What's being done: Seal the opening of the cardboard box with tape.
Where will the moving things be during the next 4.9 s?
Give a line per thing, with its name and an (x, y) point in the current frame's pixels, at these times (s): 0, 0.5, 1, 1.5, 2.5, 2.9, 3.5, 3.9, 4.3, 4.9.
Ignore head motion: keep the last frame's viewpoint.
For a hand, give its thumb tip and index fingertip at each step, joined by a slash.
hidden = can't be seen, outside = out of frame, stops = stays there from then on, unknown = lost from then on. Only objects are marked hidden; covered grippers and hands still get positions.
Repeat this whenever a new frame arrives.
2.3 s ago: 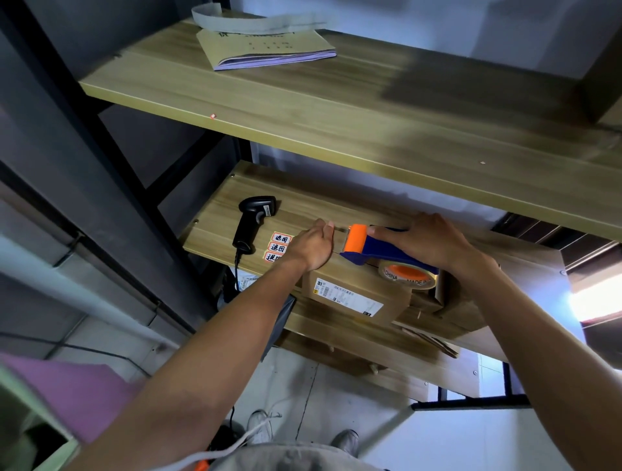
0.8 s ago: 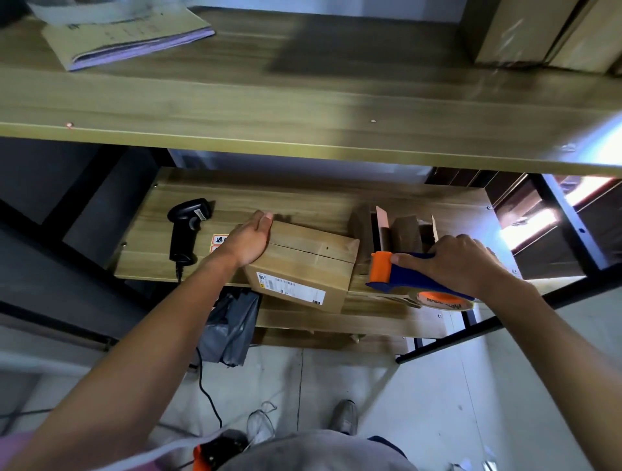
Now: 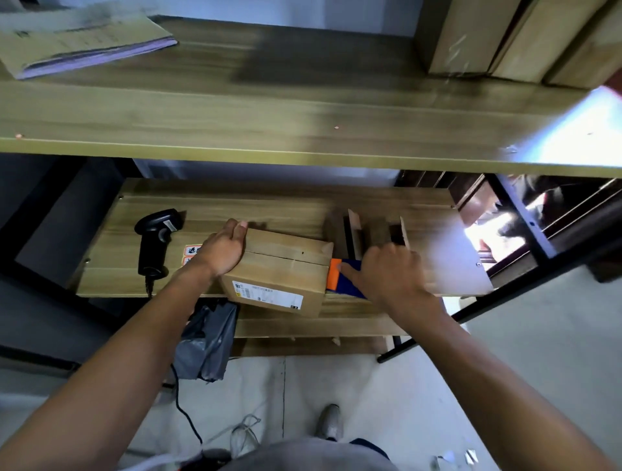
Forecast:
blue and orange tape dispenser: (348, 278) (340, 294) (373, 305) (452, 247) (416, 254) (426, 266) stops
cardboard box with white shipping label: (278, 270) (278, 270) (281, 263) (281, 260) (281, 259) (277, 261) (292, 256) (284, 256) stops
left hand: (243, 222)/(245, 231) (239, 223)/(242, 233) (250, 213)/(236, 226) (274, 229)/(237, 228) (270, 229)/(233, 227) (270, 228)/(238, 230) (248, 224)/(244, 220) (267, 257)/(255, 237) (274, 266)/(254, 232) (279, 260)/(259, 229)
right hand: (341, 258)/(378, 273) (334, 267)/(363, 272) (369, 279)/(394, 310) (465, 254)/(468, 272) (415, 261)/(429, 265) (317, 250)/(316, 240) (260, 284)/(265, 251) (270, 288)/(263, 245) (276, 283)/(264, 248) (282, 275)/(280, 246)

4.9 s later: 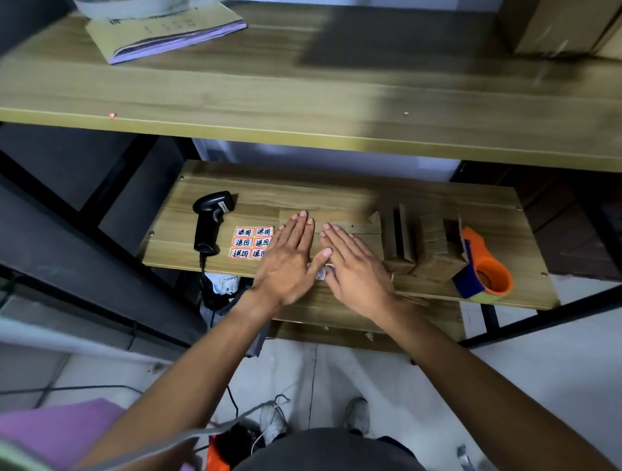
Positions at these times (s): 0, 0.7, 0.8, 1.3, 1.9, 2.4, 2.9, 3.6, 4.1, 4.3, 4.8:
cardboard box with white shipping label: (328, 246) (332, 245) (328, 246) (332, 245) (331, 245) (329, 245) (329, 248) (329, 260) (328, 261) (328, 258) (328, 249)
left hand: (327, 249)/(309, 216) (311, 234)/(311, 222) (304, 235)/(301, 217) (304, 236)/(271, 216) (302, 238)/(276, 225) (298, 235)/(276, 223) (296, 242)/(273, 227) (315, 256)/(276, 247) (278, 254)/(267, 239) (275, 251)/(270, 236) (286, 221)/(281, 245)
right hand: (329, 264)/(328, 235) (341, 263)/(340, 232) (344, 256)/(347, 231) (369, 243)/(380, 226) (378, 244)/(385, 226) (377, 243)/(385, 225) (377, 250)/(386, 232) (350, 269)/(385, 253) (350, 270)/(387, 252) (349, 264)/(383, 249) (349, 235)/(385, 233)

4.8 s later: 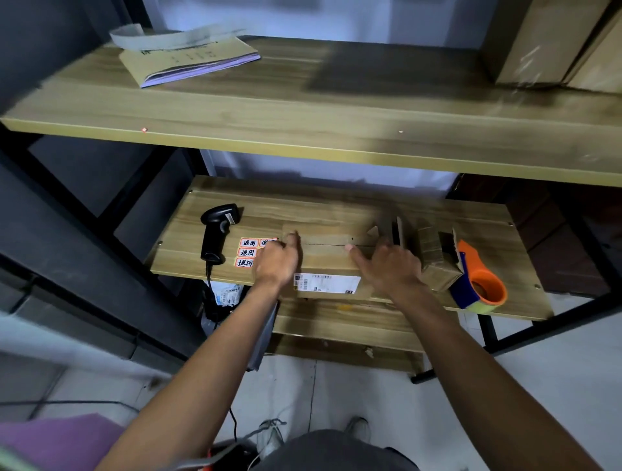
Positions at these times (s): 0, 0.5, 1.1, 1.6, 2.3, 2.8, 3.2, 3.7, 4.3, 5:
left hand: (291, 230)/(285, 254) (310, 235)/(290, 269) (297, 232)/(287, 259) (280, 233)/(285, 250) (302, 243)/(283, 236) (283, 246)/(279, 238) (274, 242)/(269, 236) (304, 266)/(301, 244) (318, 282)/(301, 243) (315, 268)/(299, 236)
right hand: (350, 243)/(384, 243) (371, 243)/(376, 247) (378, 245)/(374, 268) (377, 244)/(375, 259) (372, 256)/(377, 269) (371, 256)/(378, 273) (360, 267)/(379, 256) (354, 275)/(374, 241) (333, 279)/(335, 245) (345, 270)/(356, 237)

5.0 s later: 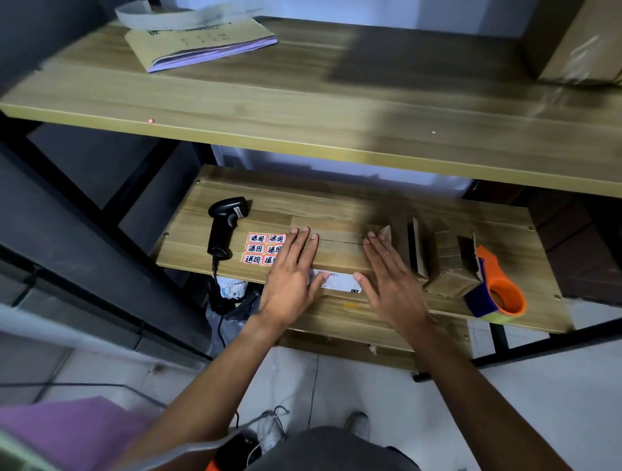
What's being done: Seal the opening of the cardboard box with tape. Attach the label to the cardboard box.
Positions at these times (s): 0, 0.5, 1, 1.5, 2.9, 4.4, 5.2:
sheet of red-bordered stickers: (263, 249) (263, 249) (263, 249) (263, 249) (262, 249) (263, 262) (275, 220)
single red-bordered sticker label: (277, 239) (277, 239) (277, 239) (277, 239) (277, 239) (275, 254) (308, 241)
left hand: (326, 270)/(310, 236) (328, 260)/(312, 224) (324, 258)/(313, 223) (315, 240)/(293, 218) (303, 298)/(267, 250) (259, 289)/(275, 263) (261, 240)/(268, 215)
right hand: (358, 274)/(371, 240) (360, 263)/(369, 231) (360, 262)/(370, 236) (381, 248)/(397, 233) (383, 250)/(393, 233) (384, 245)/(392, 230) (385, 243)/(392, 228)

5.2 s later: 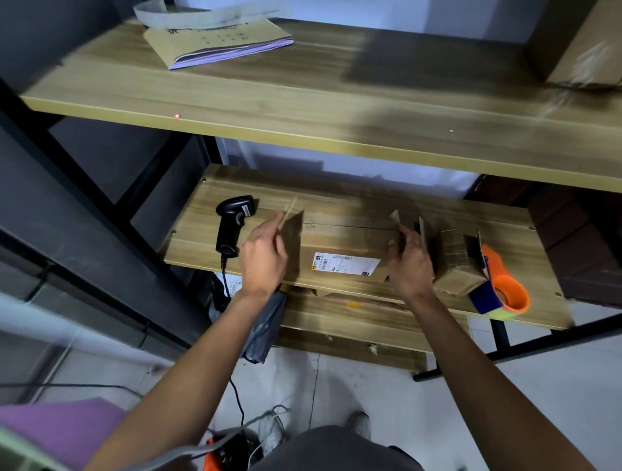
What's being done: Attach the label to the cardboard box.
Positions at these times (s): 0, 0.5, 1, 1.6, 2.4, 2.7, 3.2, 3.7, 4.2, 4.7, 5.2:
sheet of red-bordered stickers: (286, 218) (330, 237) (331, 238) (331, 238) (332, 236) (331, 235) (331, 236) (331, 235) (323, 229) (318, 227) (318, 226)
single red-bordered sticker label: (317, 239) (344, 229) (345, 227) (344, 227) (345, 226) (346, 225) (346, 223) (366, 201) (400, 206) (412, 205) (406, 212)
left hand: (273, 237)/(279, 213) (332, 263)/(336, 247) (339, 273)/(338, 248) (340, 277)/(339, 239) (341, 274)/(342, 235) (341, 279)/(342, 234) (341, 282)/(342, 236) (340, 275)/(342, 231) (335, 264)/(335, 224) (337, 269)/(330, 223) (339, 270)/(324, 219)
right hand: (394, 241)/(401, 226) (394, 243)/(400, 228) (393, 238)/(393, 223) (359, 225)/(352, 226) (355, 221)/(353, 229) (354, 220)/(355, 231) (356, 221)/(354, 229) (377, 202)/(374, 205) (409, 210)/(408, 208) (421, 209)/(424, 201) (415, 218)/(414, 212)

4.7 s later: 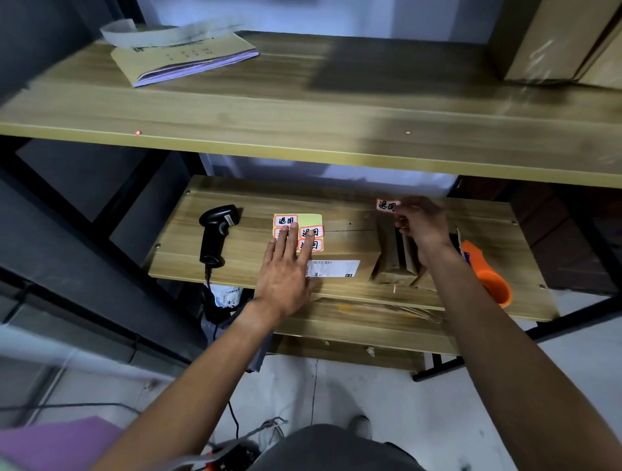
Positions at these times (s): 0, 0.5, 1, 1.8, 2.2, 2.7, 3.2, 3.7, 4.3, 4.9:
single red-bordered sticker label: (388, 206) (383, 213) (385, 215) (376, 216) (375, 221) (373, 223) (372, 228) (369, 234) stops
left hand: (318, 274)/(308, 228) (319, 274)/(302, 224) (321, 259)/(305, 227) (355, 214)/(348, 222) (361, 219)/(359, 224) (363, 220)/(360, 230) (361, 222)/(355, 229) (363, 224)/(354, 230) stops
right hand: (397, 209)/(399, 201) (392, 219)/(391, 212) (395, 216)/(396, 213) (388, 216)/(387, 216) (387, 220)/(387, 221) (384, 221)/(384, 221) (382, 229)/(386, 222) (379, 233)/(383, 225) stops

